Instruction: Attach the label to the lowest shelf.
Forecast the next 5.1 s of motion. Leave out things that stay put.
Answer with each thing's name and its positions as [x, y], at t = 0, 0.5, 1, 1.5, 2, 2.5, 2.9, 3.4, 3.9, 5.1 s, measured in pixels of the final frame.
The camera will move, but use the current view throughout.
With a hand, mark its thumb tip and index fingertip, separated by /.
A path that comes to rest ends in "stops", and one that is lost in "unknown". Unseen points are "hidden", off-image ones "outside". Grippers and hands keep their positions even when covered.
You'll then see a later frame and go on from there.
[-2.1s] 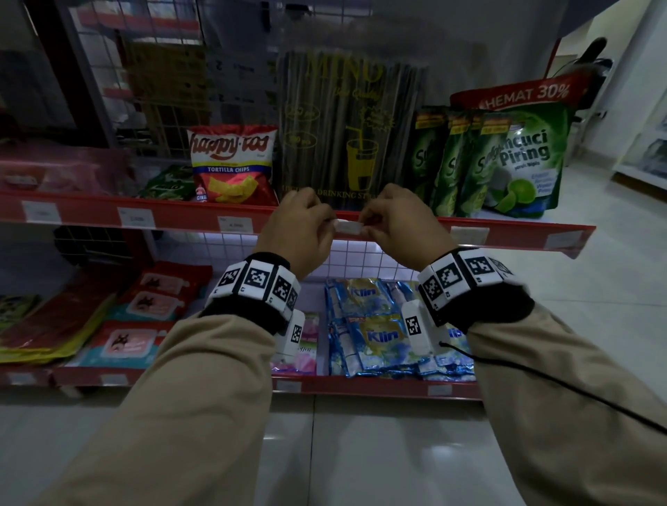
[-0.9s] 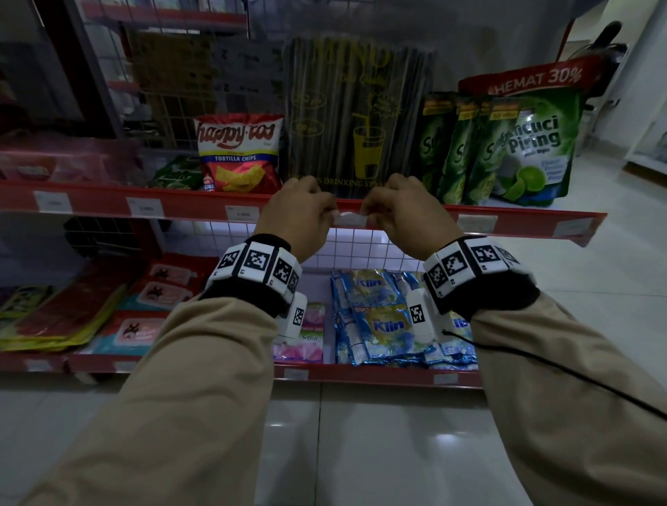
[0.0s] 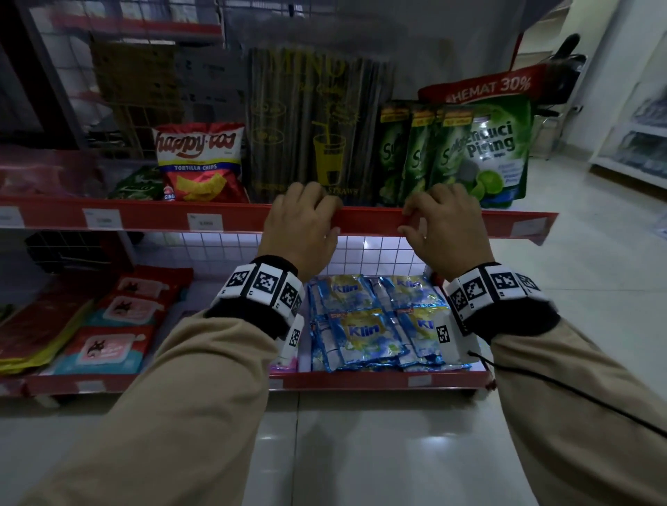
cream price label: [436, 226] [436, 226] [436, 229] [436, 207] [423, 210] [430, 211] [426, 221] [422, 228] [422, 229] [417, 225]
left hand: [343, 229]/[341, 204] [403, 241]/[399, 214] [408, 243]/[403, 214] [411, 229]/[401, 211] [405, 211]/[395, 210] [409, 220]/[405, 211] [408, 220]/[406, 209] [402, 217]/[403, 212] [399, 218]/[406, 212] [488, 224]/[501, 210]
right hand: [404, 232]/[414, 215] [428, 233]/[436, 216] [430, 229]/[435, 218] [445, 202]/[445, 196] [438, 209]/[434, 202] [448, 205]/[440, 201] [452, 217]/[443, 205] [447, 223]/[441, 216] [453, 222]/[441, 217] [541, 228]/[537, 216]

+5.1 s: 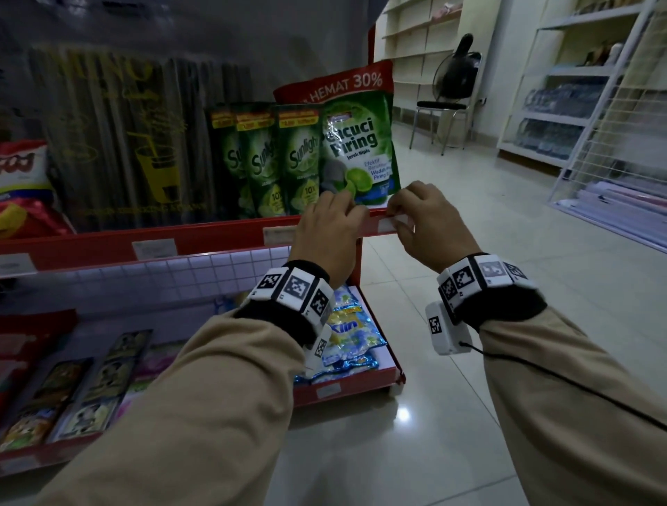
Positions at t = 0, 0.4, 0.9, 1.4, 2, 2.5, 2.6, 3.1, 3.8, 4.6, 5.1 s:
white price label: [389, 224] [386, 226] [376, 214] [370, 206] [374, 216] [373, 226] stops
left hand: [346, 225]/[359, 209] [349, 221]/[360, 206] [358, 216]/[360, 205] [356, 210]/[353, 210] [362, 214]/[359, 208] [362, 214]/[355, 212] [361, 215]/[354, 213] [352, 218]/[351, 214] [341, 315]/[349, 284] [329, 420]/[332, 379] [312, 421]/[317, 383]
right hand: [399, 222]/[394, 211] [386, 220]/[383, 212] [382, 207]/[384, 200] [381, 200]/[373, 193] [389, 213]/[384, 205] [389, 215]/[382, 213] [390, 215]/[382, 213] [396, 216]/[387, 209] [400, 317]/[391, 302] [382, 395]/[391, 364] [355, 400]/[353, 380]

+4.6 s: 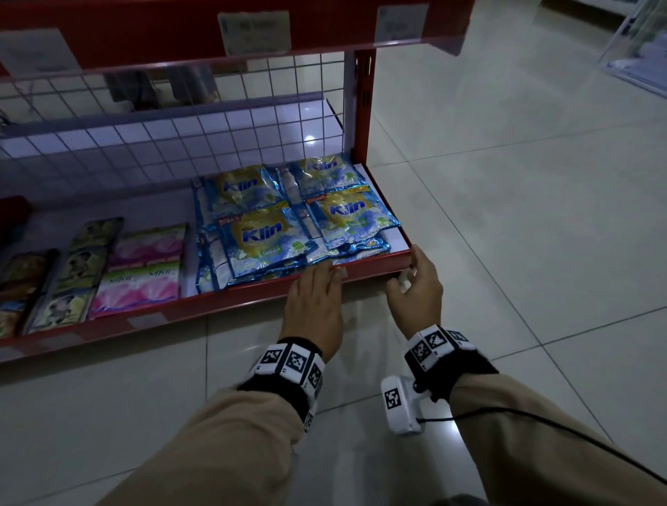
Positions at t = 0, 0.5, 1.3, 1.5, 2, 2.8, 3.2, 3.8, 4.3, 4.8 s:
small white price label: [333, 276] [333, 276] [333, 276] [333, 276] [331, 273] [326, 267] [326, 258] [307, 277] [308, 285] [307, 286]
left hand: [335, 306]/[337, 264] [317, 307]/[320, 268] [306, 305]/[315, 276] [309, 307]/[314, 275] [316, 310]/[319, 276] [310, 278]/[308, 276] [302, 285]/[303, 284] [290, 288]/[289, 279] [288, 290]/[287, 281] [281, 298]/[285, 281]
right hand: [395, 279]/[407, 246] [364, 285]/[362, 265] [353, 294]/[344, 277] [352, 293]/[343, 274] [349, 289]/[347, 277] [327, 275]/[327, 254] [335, 255]/[332, 253] [317, 274]/[309, 269] [318, 285]/[319, 275] [327, 291]/[318, 276]

